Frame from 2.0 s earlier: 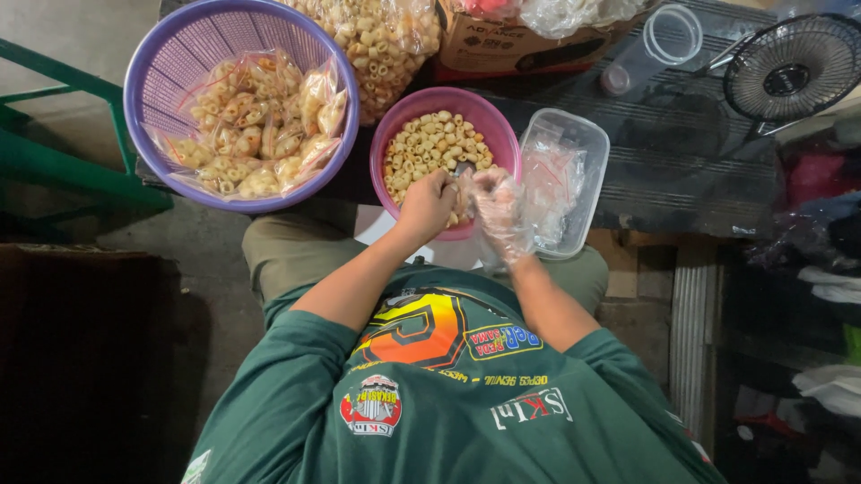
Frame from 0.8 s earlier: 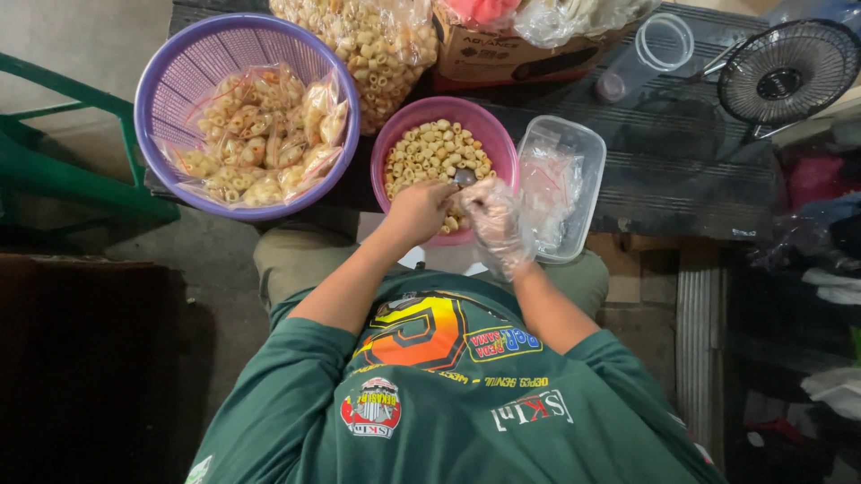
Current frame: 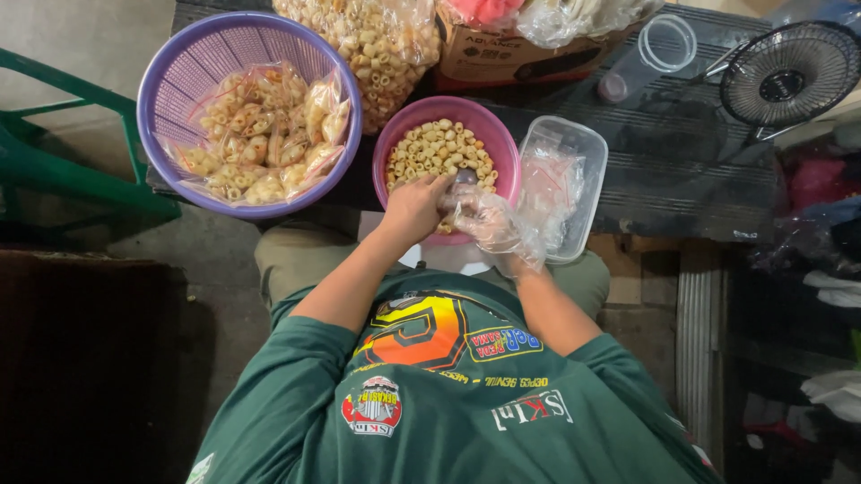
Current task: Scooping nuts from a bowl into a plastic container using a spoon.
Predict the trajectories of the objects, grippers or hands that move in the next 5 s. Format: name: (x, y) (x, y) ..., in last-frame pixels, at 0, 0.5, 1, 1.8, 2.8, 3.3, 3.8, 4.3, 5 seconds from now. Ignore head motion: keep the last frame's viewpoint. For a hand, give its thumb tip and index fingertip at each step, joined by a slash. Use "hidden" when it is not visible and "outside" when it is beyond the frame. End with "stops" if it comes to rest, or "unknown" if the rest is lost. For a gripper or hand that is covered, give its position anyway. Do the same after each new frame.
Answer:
metal spoon: (465, 183) (465, 183) (465, 183) (479, 184) (508, 188) (500, 193) (512, 183) (467, 202) (493, 200)
small clear plastic bag: (451, 202) (453, 206) (453, 212) (426, 187) (407, 173) (419, 174) (430, 187) (437, 199) (416, 178)
left hand: (443, 210)/(452, 185) (445, 211)/(457, 191) (451, 219)/(454, 199) (440, 203)/(419, 176) (431, 186)/(411, 157) (433, 189)/(417, 157) (429, 202)/(422, 175) (443, 214)/(438, 175) (436, 193)/(414, 157)
right hand: (444, 224)/(444, 202) (445, 231)/(441, 214) (447, 227)/(446, 226) (466, 195)/(466, 190) (525, 179)/(520, 182) (526, 185)/(519, 191) (542, 184)/(539, 179) (490, 206)/(489, 215) (512, 187)/(507, 190)

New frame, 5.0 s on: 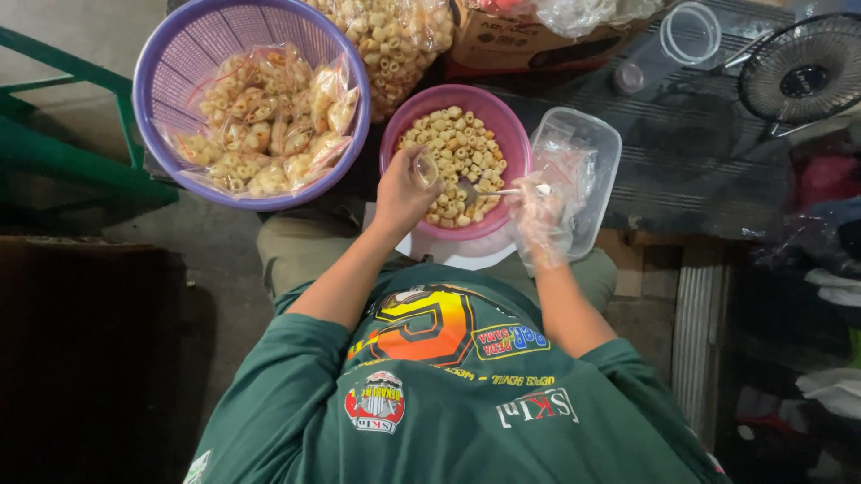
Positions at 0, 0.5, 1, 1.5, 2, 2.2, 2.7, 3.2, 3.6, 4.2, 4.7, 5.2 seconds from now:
metal spoon: (500, 192) (514, 192) (509, 190) (519, 192) (502, 197) (509, 194) (521, 182) (515, 182) (479, 197) (508, 191) (517, 186) (526, 180)
small clear plastic bag: (424, 169) (427, 171) (445, 187) (421, 167) (419, 168) (421, 168) (438, 179) (442, 184) (417, 165) (428, 178) (445, 187) (430, 175)
left hand: (444, 186)/(423, 147) (447, 189)/(426, 147) (453, 207)/(443, 168) (441, 176)/(425, 145) (436, 177)/(418, 147) (439, 180)/(422, 148) (451, 196)/(436, 160) (455, 197)/(440, 161) (436, 175)/(417, 144) (443, 189)/(429, 154) (443, 197)/(439, 167) (442, 185)/(427, 152)
right hand: (521, 180)/(516, 184) (545, 183)/(538, 186) (540, 192)/(537, 191) (545, 176)/(540, 181) (524, 186)/(520, 192) (533, 182)/(528, 188) (550, 192)/(553, 182) (552, 196)/(549, 187) (495, 193)/(494, 187) (536, 184)/(531, 188) (535, 192)/(542, 179) (548, 173)/(538, 178)

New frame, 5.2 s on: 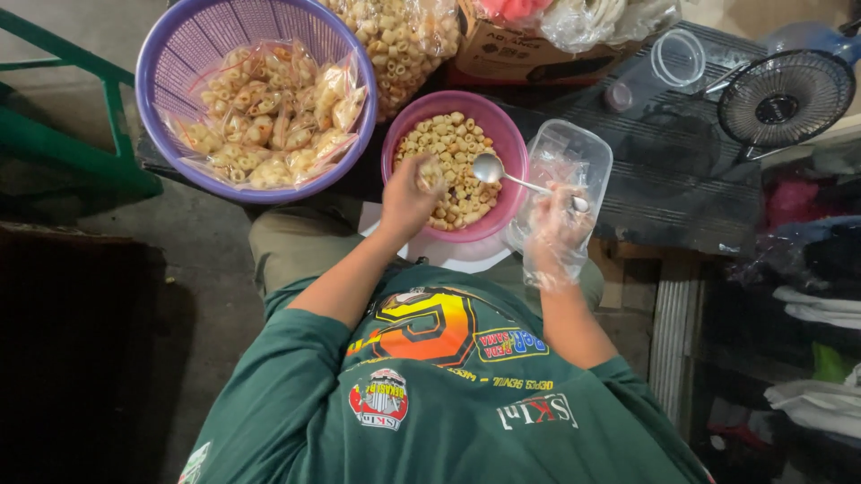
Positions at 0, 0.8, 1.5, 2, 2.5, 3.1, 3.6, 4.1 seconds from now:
metal spoon: (525, 184) (504, 196) (493, 207) (499, 192) (497, 204) (518, 193) (497, 200) (476, 198)
small clear plastic bag: (430, 176) (412, 168) (447, 202) (426, 173) (417, 168) (445, 189) (450, 192) (441, 175)
left hand: (442, 186)/(428, 153) (428, 177)/(412, 148) (445, 214)/(447, 180) (439, 182)/(424, 149) (429, 171)/(415, 146) (450, 205)/(445, 165) (452, 209)/(449, 169) (456, 187)/(445, 152)
right hand: (547, 178)/(537, 183) (537, 194)/(534, 194) (505, 211)/(514, 219) (527, 187)/(520, 193) (520, 195)/(519, 202) (570, 191)/(559, 189) (534, 210)/(527, 200) (478, 208)/(477, 213)

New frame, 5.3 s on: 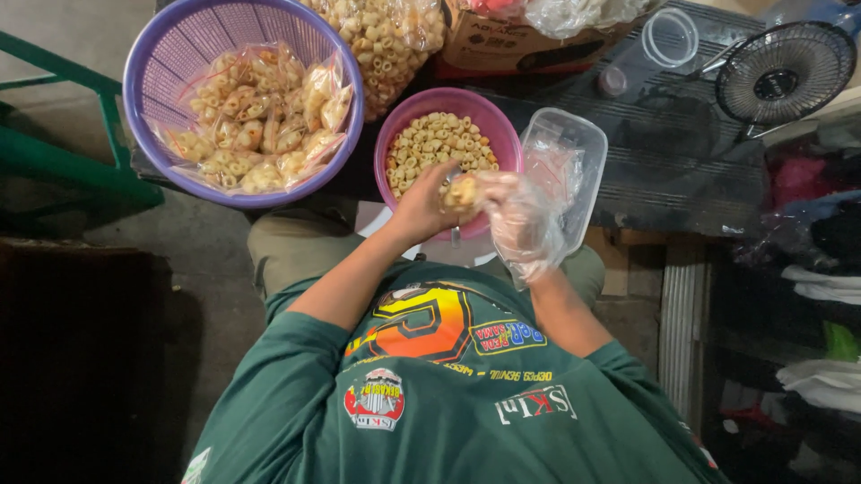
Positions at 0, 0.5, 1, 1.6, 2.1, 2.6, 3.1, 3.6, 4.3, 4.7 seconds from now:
small clear plastic bag: (461, 192) (467, 199) (463, 201) (457, 207) (464, 206) (400, 143) (277, 112) (305, 46) (316, 50) (312, 53)
left hand: (468, 221)/(459, 163) (473, 216)/(470, 187) (465, 213)/(464, 194) (457, 207)/(462, 199) (459, 203)/(456, 198) (377, 138)/(374, 137) (265, 111)/(263, 121) (295, 55)/(298, 56) (306, 52)/(300, 55) (313, 70)/(301, 67)
right hand: (479, 199)/(480, 202) (480, 202)/(479, 201) (472, 202)/(472, 202) (459, 201)/(465, 197) (482, 191)/(488, 183) (505, 184)/(493, 188) (486, 193)/(481, 197) (476, 206)/(470, 206) stops

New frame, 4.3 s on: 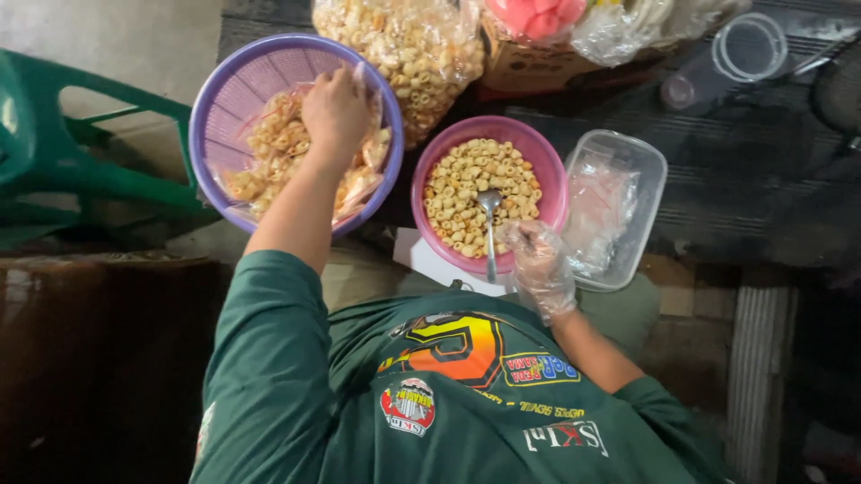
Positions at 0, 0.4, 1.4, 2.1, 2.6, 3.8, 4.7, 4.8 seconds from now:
left hand: (354, 84)/(349, 86) (361, 98)/(351, 95) (389, 141)/(376, 117) (441, 256)/(436, 244) (435, 246)/(429, 240) (445, 236)/(444, 218) (482, 256)/(467, 233) (482, 256)/(468, 234)
right hand: (512, 232)/(508, 231) (510, 232)/(510, 227) (505, 236)/(505, 229) (556, 221)/(561, 210) (580, 211)/(584, 204) (575, 230)/(577, 213) (598, 217)/(600, 213) (601, 216)/(602, 213)

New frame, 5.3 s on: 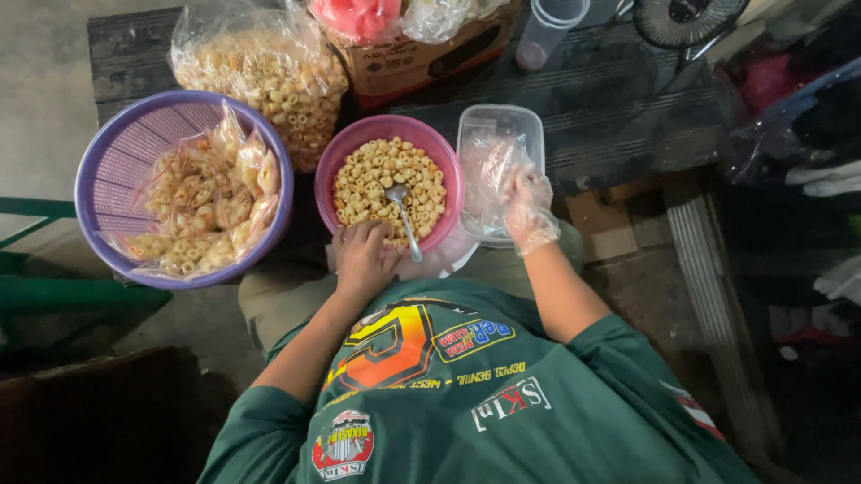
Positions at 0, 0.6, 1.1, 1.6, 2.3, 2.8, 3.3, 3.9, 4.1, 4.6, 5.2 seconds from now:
metal spoon: (405, 221) (405, 221) (405, 221) (405, 221) (405, 221) (402, 216) (414, 209) (442, 203) (448, 199) (425, 203) (430, 208)
small clear plastic bag: (503, 169) (419, 189) (408, 204) (403, 213) (398, 210) (366, 208) (362, 204) (371, 200) (374, 198) (402, 206) (359, 195)
left hand: (404, 249)/(388, 227) (433, 209)/(395, 157) (428, 211)/(396, 169) (417, 221)/(400, 199) (410, 220)/(394, 195) (386, 208)/(362, 187) (383, 204)/(358, 186) (391, 207)/(363, 181) (390, 206)/(363, 181) (410, 224)/(389, 189) (378, 197)/(351, 176)
right hand: (510, 167)/(508, 182) (432, 167)/(434, 163) (412, 186)/(397, 189) (398, 228)/(395, 221) (407, 231)/(400, 230) (421, 222)/(424, 229) (421, 222)/(424, 219) (459, 189)/(457, 195) (479, 183)/(466, 188) (447, 200)/(453, 196) (440, 200)/(440, 201)

